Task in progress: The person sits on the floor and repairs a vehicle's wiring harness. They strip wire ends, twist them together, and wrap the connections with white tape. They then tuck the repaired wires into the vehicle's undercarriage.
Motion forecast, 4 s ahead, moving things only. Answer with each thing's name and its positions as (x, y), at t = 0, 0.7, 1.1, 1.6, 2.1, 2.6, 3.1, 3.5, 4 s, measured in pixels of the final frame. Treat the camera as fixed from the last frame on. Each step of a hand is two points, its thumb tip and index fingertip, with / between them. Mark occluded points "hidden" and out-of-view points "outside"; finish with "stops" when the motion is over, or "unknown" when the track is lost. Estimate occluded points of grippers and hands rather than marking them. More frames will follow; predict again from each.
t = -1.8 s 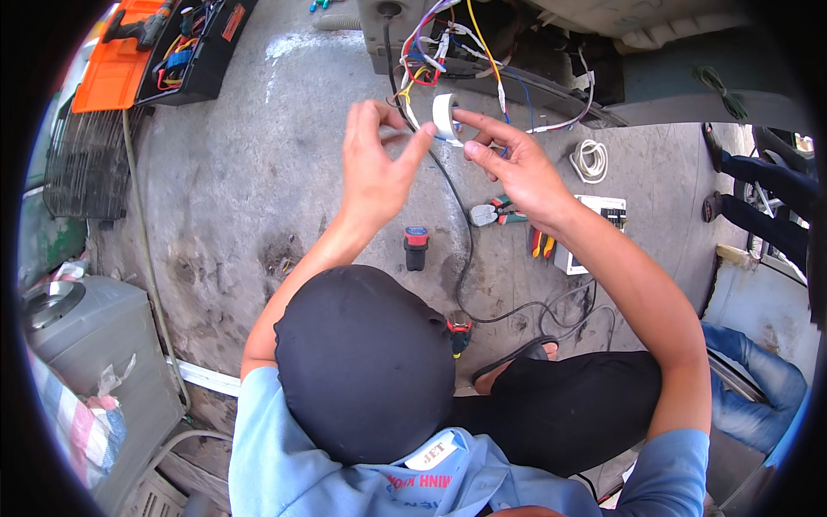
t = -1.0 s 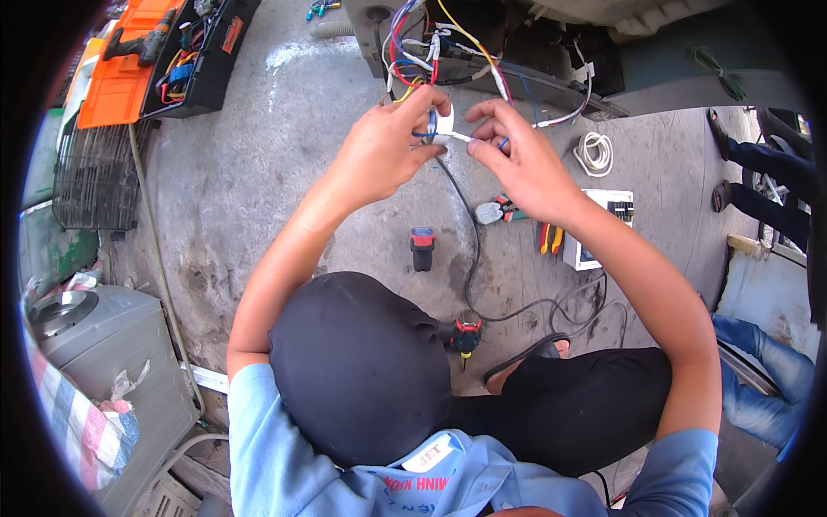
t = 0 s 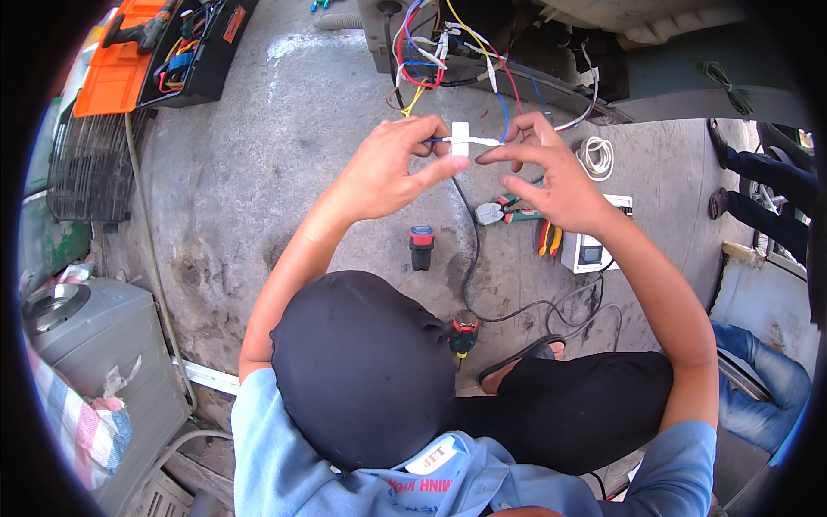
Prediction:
white tape roll: (460, 141) (474, 124) (459, 172) (466, 132) (487, 126) (444, 146) (438, 130) (433, 133) (421, 155)
left hand: (457, 152)/(442, 150) (463, 166)/(444, 165) (446, 160)/(442, 149) (453, 162)/(447, 159) (444, 156)/(433, 159) (446, 170)/(436, 162) (418, 162)/(419, 168) (436, 162)/(431, 156) (427, 156)/(424, 156)
right hand: (508, 183)/(489, 160) (483, 125)/(473, 131) (486, 209)/(474, 175) (486, 165)/(482, 138) (487, 146)/(468, 144) (496, 172)/(482, 148) (468, 159)/(460, 116) (454, 152)/(456, 119) (463, 192)/(452, 183)

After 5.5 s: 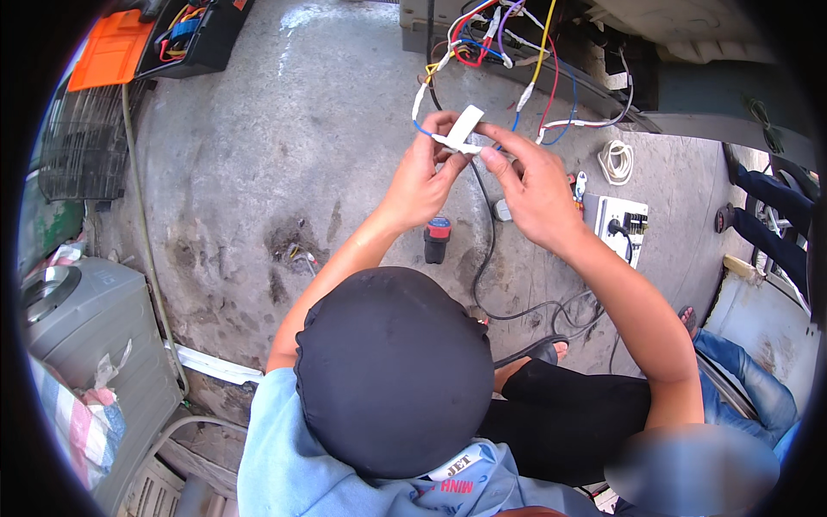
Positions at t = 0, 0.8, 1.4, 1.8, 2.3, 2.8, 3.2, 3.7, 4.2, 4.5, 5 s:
white tape roll: (464, 127) (434, 129) (430, 119) (450, 97) (432, 150) (443, 145) (434, 159) (424, 175) (416, 187) (469, 183) (476, 182)
multicolored wiring harness: (478, 49) (481, 42) (479, 49) (469, 46) (464, 46) (450, 38) (451, 42) (459, 36) (459, 27) (441, 32) (482, 60)
left hand: (465, 155)/(458, 112) (445, 144)/(438, 108) (429, 136)/(425, 118) (429, 115)/(432, 89) (411, 121)/(411, 117) (427, 122)/(411, 106) (464, 138)/(457, 132) (467, 126)/(452, 112) (456, 99)/(473, 84) (425, 121)/(447, 101) (484, 82)/(457, 37)
right hand: (485, 157)/(477, 141) (470, 146)/(458, 143) (459, 143)/(450, 162) (459, 135)/(447, 112) (477, 148)/(453, 142) (429, 142)/(444, 121) (451, 149)/(456, 132) (460, 142)/(449, 135) (416, 191)/(417, 179) (475, 196)/(465, 169) (527, 147)/(519, 145)

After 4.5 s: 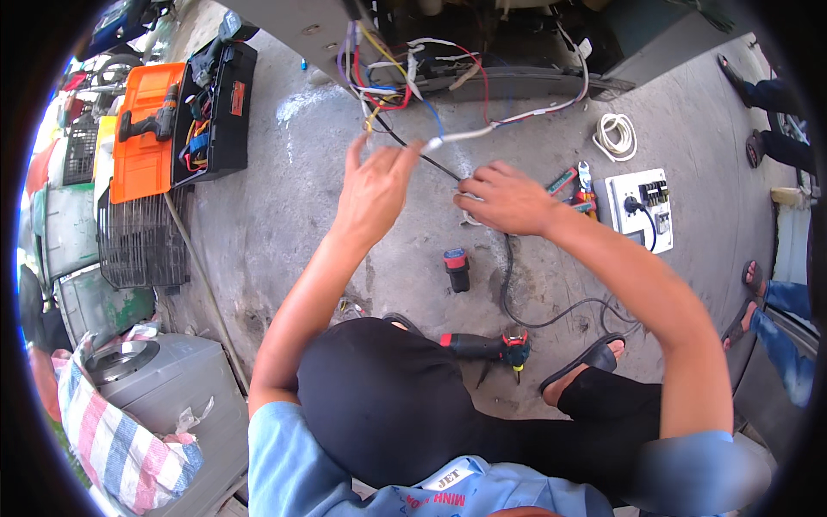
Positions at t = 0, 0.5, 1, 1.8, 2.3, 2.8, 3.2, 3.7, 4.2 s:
multicolored wiring harness: (385, 93) (431, 101) (391, 116) (432, 55) (409, 72) (440, 76) (445, 87) (438, 87) (457, 61)
left hand: (404, 172)/(414, 148) (432, 122)/(402, 90) (378, 135)/(390, 121) (453, 64)/(445, 49) (398, 76)/(410, 58) (406, 90)/(407, 78) (394, 132)/(403, 115) (396, 98)/(443, 84) (500, 68)/(495, 63)
right hand: (480, 221)/(462, 199) (501, 162)/(496, 162) (439, 106)/(435, 37) (471, 71)/(442, 31) (455, 32)/(466, 33) (530, 61)/(528, 26) (540, 93)/(539, 58) (514, 74)/(500, 65) (455, 44)/(456, 36)

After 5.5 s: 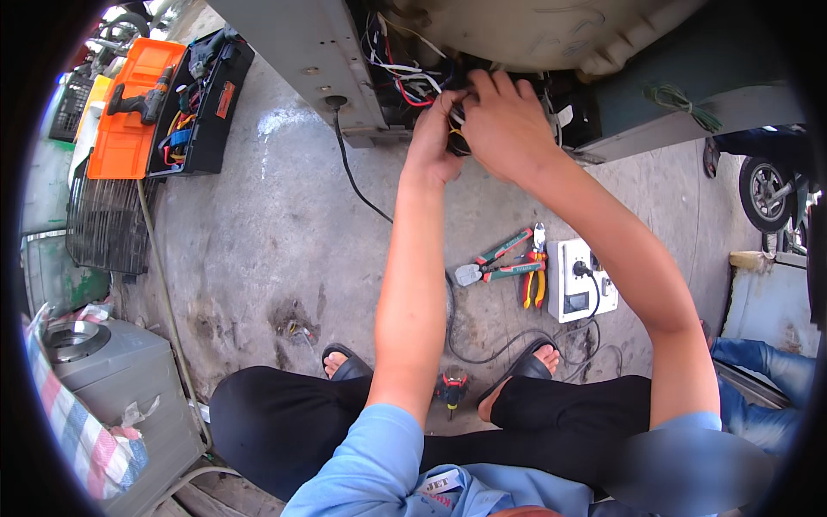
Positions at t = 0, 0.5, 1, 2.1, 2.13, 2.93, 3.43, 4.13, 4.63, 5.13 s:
multicolored wiring harness: (429, 90) (442, 98) (438, 125) (425, 109) (426, 107) (436, 75) (429, 64) (418, 68) (428, 68) (434, 74)
left hand: (458, 93)/(467, 91) (462, 118)/(453, 115) (419, 114)/(432, 105) (408, 86)/(416, 89) (412, 85)/(421, 87) (407, 84)/(468, 92) (482, 86)/(424, 43) (436, 60)/(410, 43) (450, 71)/(416, 50) (461, 66)/(441, 54)
right hand: (473, 125)/(478, 101) (430, 63)/(437, 56) (443, 91)/(444, 89) (459, 166)/(453, 80) (457, 166)/(452, 77) (422, 92)/(425, 76) (425, 87)/(430, 55) (454, 134)/(482, 68) (458, 89)/(456, 74) (466, 114)/(477, 84)

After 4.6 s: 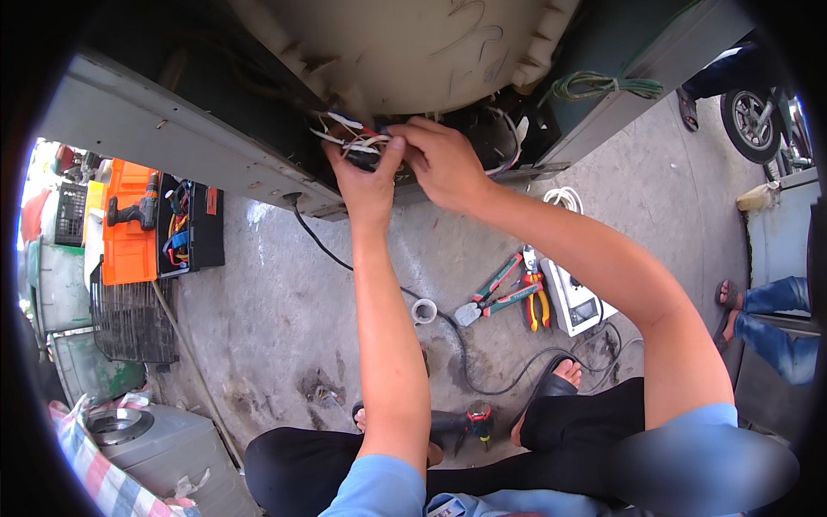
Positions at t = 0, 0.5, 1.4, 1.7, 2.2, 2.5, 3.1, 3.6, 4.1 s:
multicolored wiring harness: (359, 142) (364, 148) (338, 160) (337, 161) (343, 163) (329, 163) (326, 164) (328, 161) (340, 178)
left hand: (380, 138)/(346, 127) (386, 130)/(367, 124) (352, 130)/(353, 160) (345, 127)/(353, 155) (366, 138)/(363, 161) (362, 141)/(358, 166) (364, 139)/(357, 161) (358, 143)/(355, 163) (346, 143)/(345, 170)
right hand: (391, 153)/(386, 139) (403, 176)/(409, 141) (431, 259)/(426, 240) (422, 282)/(416, 257) (474, 144)/(479, 129) (452, 120)/(468, 108) (504, 121)/(503, 116) (498, 129)/(495, 121) (461, 145)/(471, 143)

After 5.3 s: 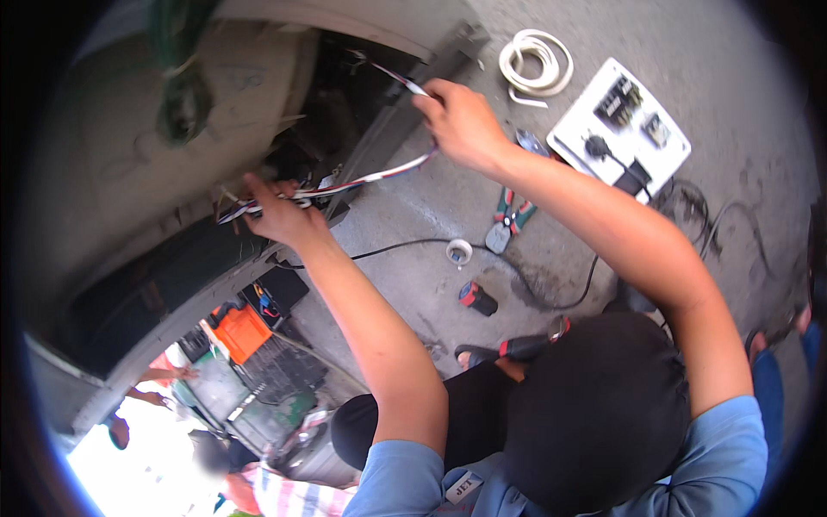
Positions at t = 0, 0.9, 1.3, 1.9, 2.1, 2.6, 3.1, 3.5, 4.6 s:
multicolored wiring harness: (265, 203) (279, 192) (275, 187) (273, 190) (276, 186) (282, 180) (279, 192) (281, 189) (271, 204)
left hand: (246, 177)/(251, 184) (266, 176)/(270, 187) (259, 183)/(266, 190) (262, 185)/(268, 192) (263, 187)/(268, 192) (264, 184)/(271, 191) (265, 187)/(271, 195) (283, 172)/(288, 183) (261, 185)/(281, 187)
right hand: (418, 98)/(423, 105) (374, 70)/(382, 44) (368, 67)/(371, 48) (384, 48)/(390, 42) (392, 27)/(397, 11) (400, 11)/(408, 2) (365, 83)/(368, 75) (316, 137)/(327, 147) (350, 185)/(294, 151)

